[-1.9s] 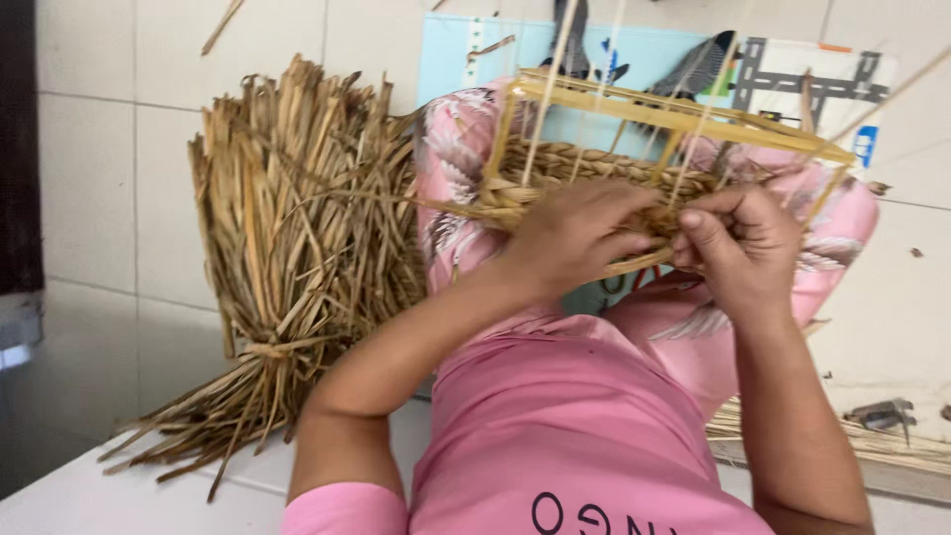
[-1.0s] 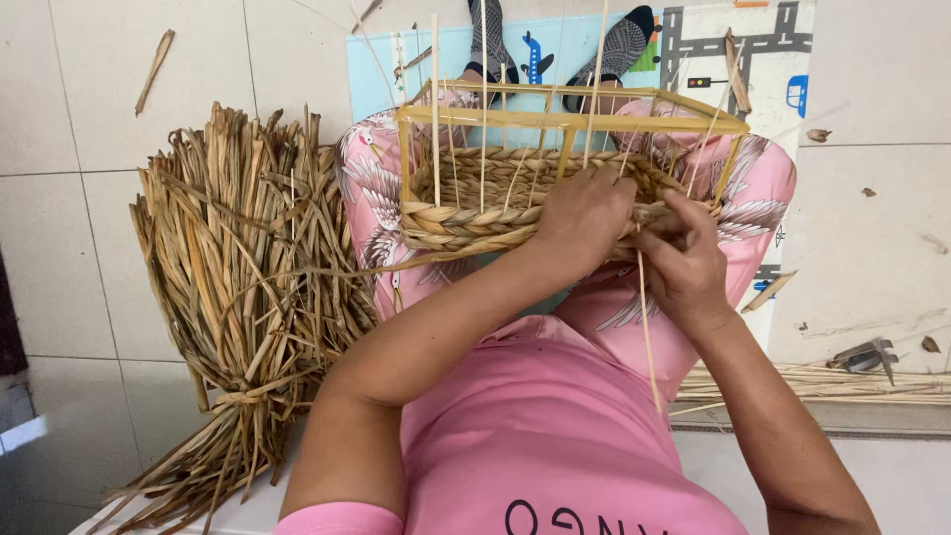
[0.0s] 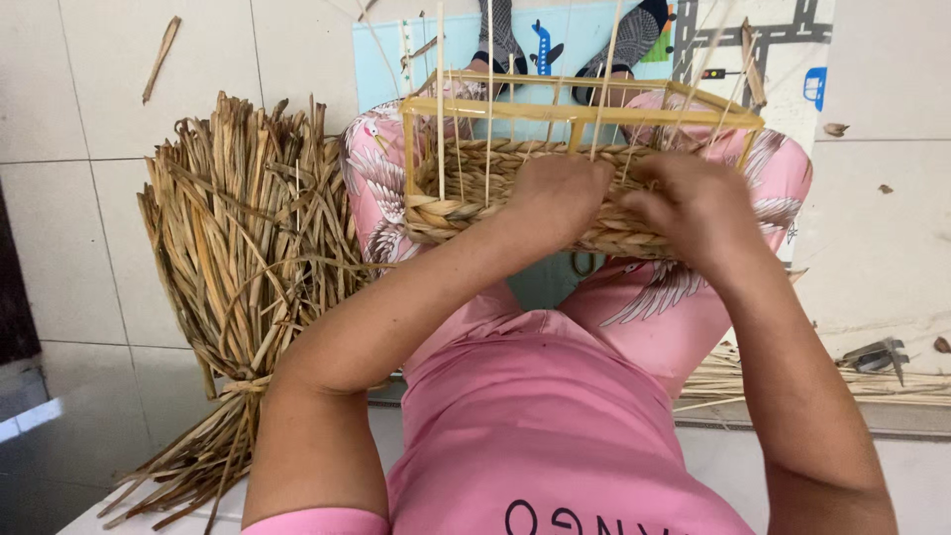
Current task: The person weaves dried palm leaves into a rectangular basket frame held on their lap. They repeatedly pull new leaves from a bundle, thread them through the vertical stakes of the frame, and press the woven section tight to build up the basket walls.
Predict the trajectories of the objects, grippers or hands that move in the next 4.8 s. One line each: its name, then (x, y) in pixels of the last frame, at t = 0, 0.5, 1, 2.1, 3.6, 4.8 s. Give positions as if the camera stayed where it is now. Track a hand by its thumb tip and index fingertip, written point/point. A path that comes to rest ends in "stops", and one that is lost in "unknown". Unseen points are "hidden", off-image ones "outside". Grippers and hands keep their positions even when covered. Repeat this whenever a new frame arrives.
dried palm leaf strip: (389, 266) (385, 277) (451, 204) (428, 260) (514, 212) (396, 247)
left hand: (584, 197)/(585, 189) (611, 191)/(616, 171) (621, 224)/(616, 210) (582, 220)/(579, 211) (594, 195)/(589, 188) (549, 214)/(548, 207)
right hand: (638, 191)/(647, 178) (636, 211)/(644, 206) (623, 214)/(627, 200) (620, 183)/(619, 182) (607, 212)/(621, 201) (594, 188)/(591, 175)

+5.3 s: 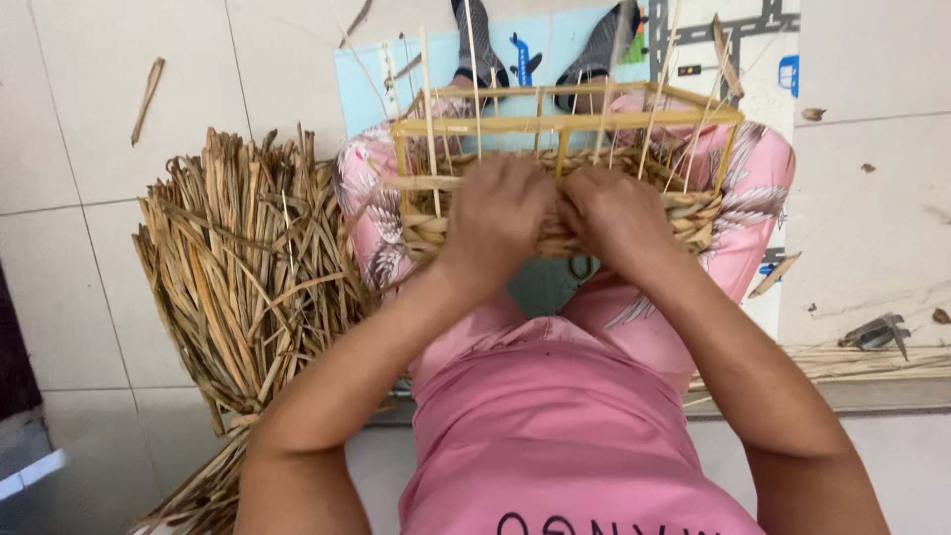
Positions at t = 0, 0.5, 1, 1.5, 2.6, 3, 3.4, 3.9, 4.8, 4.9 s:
dried palm leaf strip: (416, 183) (489, 34) (669, 120) (683, 130) (388, 217) (355, 241) (367, 249) (511, 242) hidden hidden
left hand: (537, 199)/(535, 192) (555, 159)/(552, 141) (530, 204)/(531, 198) (481, 244)/(478, 239) (508, 245)/(513, 218) (474, 209)/(468, 197) (515, 229)/(520, 213) (528, 191)/(535, 192) (499, 212)/(494, 201) (495, 202)/(486, 191)
right hand: (558, 199)/(570, 190) (569, 177)/(576, 172) (575, 187)/(580, 155) (512, 229)/(521, 230) (569, 201)/(569, 198) (536, 215)/(543, 198) (546, 201)/(561, 197) (557, 207)/(559, 193) (550, 191)/(550, 182) (554, 187)/(561, 175)

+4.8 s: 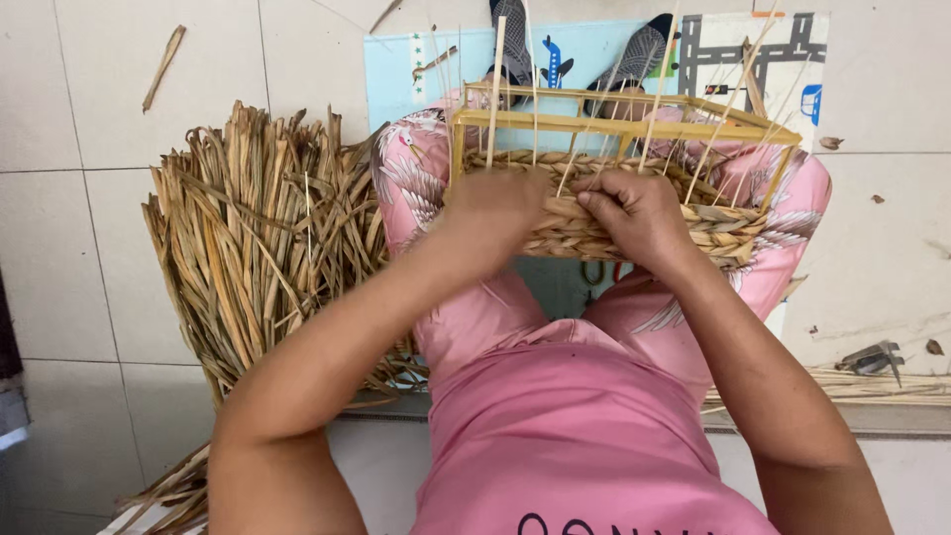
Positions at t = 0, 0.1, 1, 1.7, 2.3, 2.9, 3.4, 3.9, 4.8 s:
dried palm leaf strip: hidden hidden (509, 224) (407, 247) (387, 250) (397, 256) (453, 193) (489, 282) (483, 285)
left hand: (529, 212)/(525, 200) (525, 202)/(516, 190) (569, 231)/(573, 214) (515, 216)/(518, 207) (507, 196)/(501, 182) (534, 214)/(535, 201) (525, 229)/(531, 224) (422, 238)/(415, 233) (365, 219)/(360, 216)
right hand: (582, 195)/(582, 186) (587, 192)/(595, 180) (562, 205)/(567, 194) (561, 198)/(561, 194) (565, 197)/(581, 187) (551, 208)/(556, 204) (540, 215)/(542, 202) (553, 199)/(551, 193) (600, 183)/(608, 172)

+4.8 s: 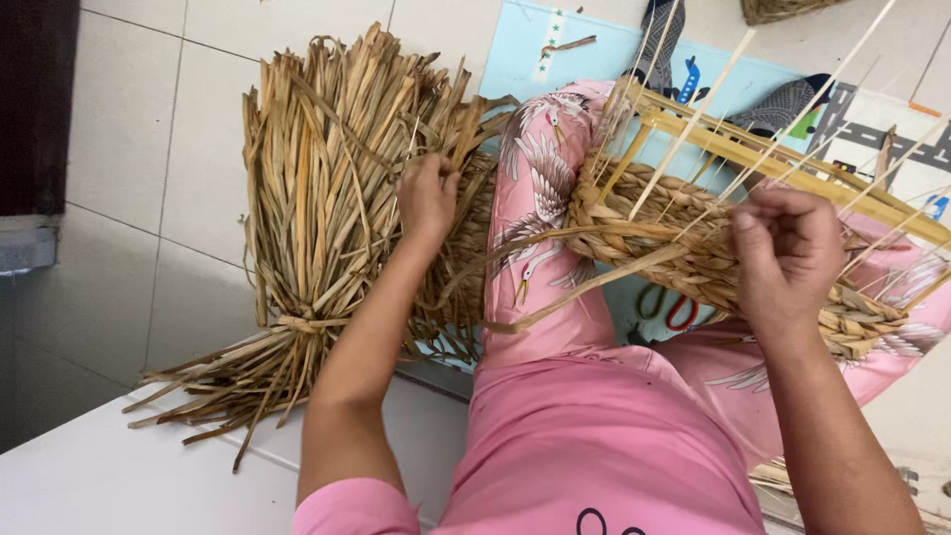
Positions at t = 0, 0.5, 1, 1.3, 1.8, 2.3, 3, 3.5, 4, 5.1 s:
rectangular woven basket with yellow frame: (750, 223) (741, 220) (741, 220) (762, 224) (758, 222) (767, 222) (767, 236) (770, 239) (770, 239) (780, 236)
dried palm leaf strip: (587, 285) (587, 285) (587, 285) (592, 279) (692, 320) hidden hidden hidden hidden hidden
dried palm leaf strip: (446, 156) (509, 176) (520, 166) (463, 193) (473, 196) (481, 186) (457, 197) (443, 197) (484, 169) (544, 130)
left hand: (455, 178)/(451, 174) (482, 193)/(484, 185) (340, 154)/(332, 136) (650, 222)/(652, 208) (658, 241)/(658, 227) (634, 250)/(621, 238) (640, 225)/(632, 210) (612, 213)/(608, 206) (584, 211)/(591, 197) (607, 210)/(627, 221)
right hand: (736, 219)/(749, 210) (711, 162)/(711, 156) (782, 194)/(774, 191) (679, 223)/(687, 205) (668, 262)/(673, 255) (675, 216)/(685, 216) (654, 227)/(662, 225) (644, 240)/(641, 218) (651, 219)/(651, 211) (616, 215)/(627, 208)

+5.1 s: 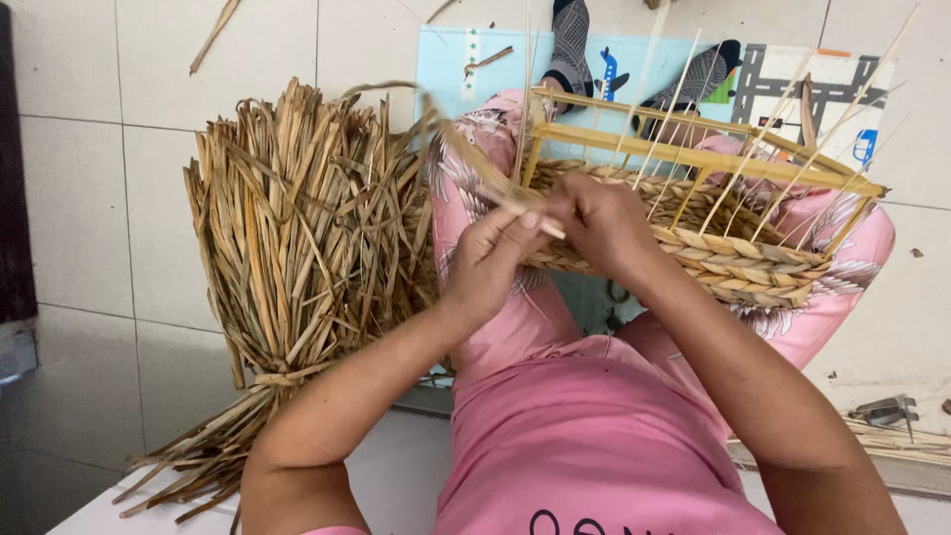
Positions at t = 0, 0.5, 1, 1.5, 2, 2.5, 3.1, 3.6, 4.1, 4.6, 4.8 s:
rectangular woven basket with yellow frame: (691, 208) (685, 208) (693, 206) (690, 209) (687, 207) (686, 205) (684, 206) (690, 198) (630, 190) (655, 204) (656, 204)
dried palm leaf strip: (461, 149) (442, 153) (443, 149) (467, 126) (504, 217) (483, 225) (488, 216) (466, 142) (573, 180) (601, 210) (606, 204)
left hand: (529, 214)/(553, 220) (517, 229)/(504, 214) (510, 208)/(498, 188) (525, 186)/(528, 166) (493, 179)/(498, 169) (461, 176)/(471, 191) (489, 204)/(480, 196) (491, 205)/(496, 181) (514, 208)/(494, 178) (557, 248)/(541, 200) (646, 291)/(662, 262)
right hand: (550, 215)/(560, 205) (557, 204)/(552, 190) (547, 207)/(561, 193) (543, 206)/(550, 195) (543, 207)/(544, 191) (546, 213)/(540, 192) (533, 194)/(531, 171) (529, 180)/(541, 182) (746, 242)/(760, 232) (719, 272)/(731, 265) (724, 268)/(735, 260)

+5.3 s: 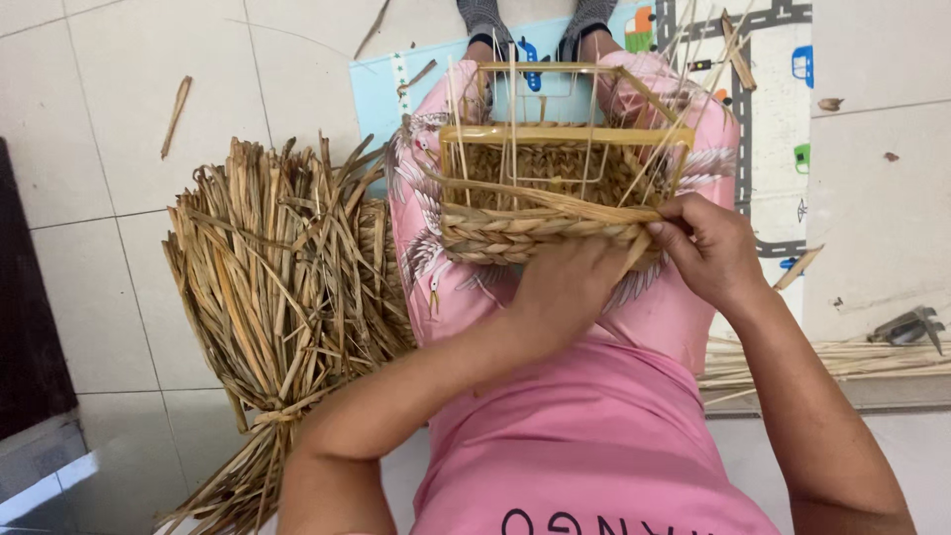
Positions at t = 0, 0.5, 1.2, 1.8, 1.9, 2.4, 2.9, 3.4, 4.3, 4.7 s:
rectangular woven basket with yellow frame: (562, 175) (559, 174) (554, 176) (553, 183) (557, 178) (556, 180) (555, 178) (554, 173) (581, 171) (590, 168)
dried palm leaf strip: (528, 196) (524, 218) (488, 202) (472, 223) (465, 223) (433, 217) (526, 293) stops
left hand: (614, 283)/(614, 270) (652, 251)/(654, 224) (617, 257)/(618, 229) (585, 230)/(586, 220) (578, 218)/(580, 208) (531, 247)/(539, 226) (489, 341)/(481, 322) (603, 232)/(604, 220) (390, 220)/(392, 214) (334, 276)/(325, 272)
right hand: (653, 228)/(660, 219) (657, 242)/(658, 229) (639, 233)/(632, 219) (635, 212)/(635, 203) (638, 210)/(643, 201) (607, 221)/(617, 219) (613, 214)/(625, 213) (624, 219)/(625, 209) (666, 194)/(676, 174) (684, 194)/(689, 185)

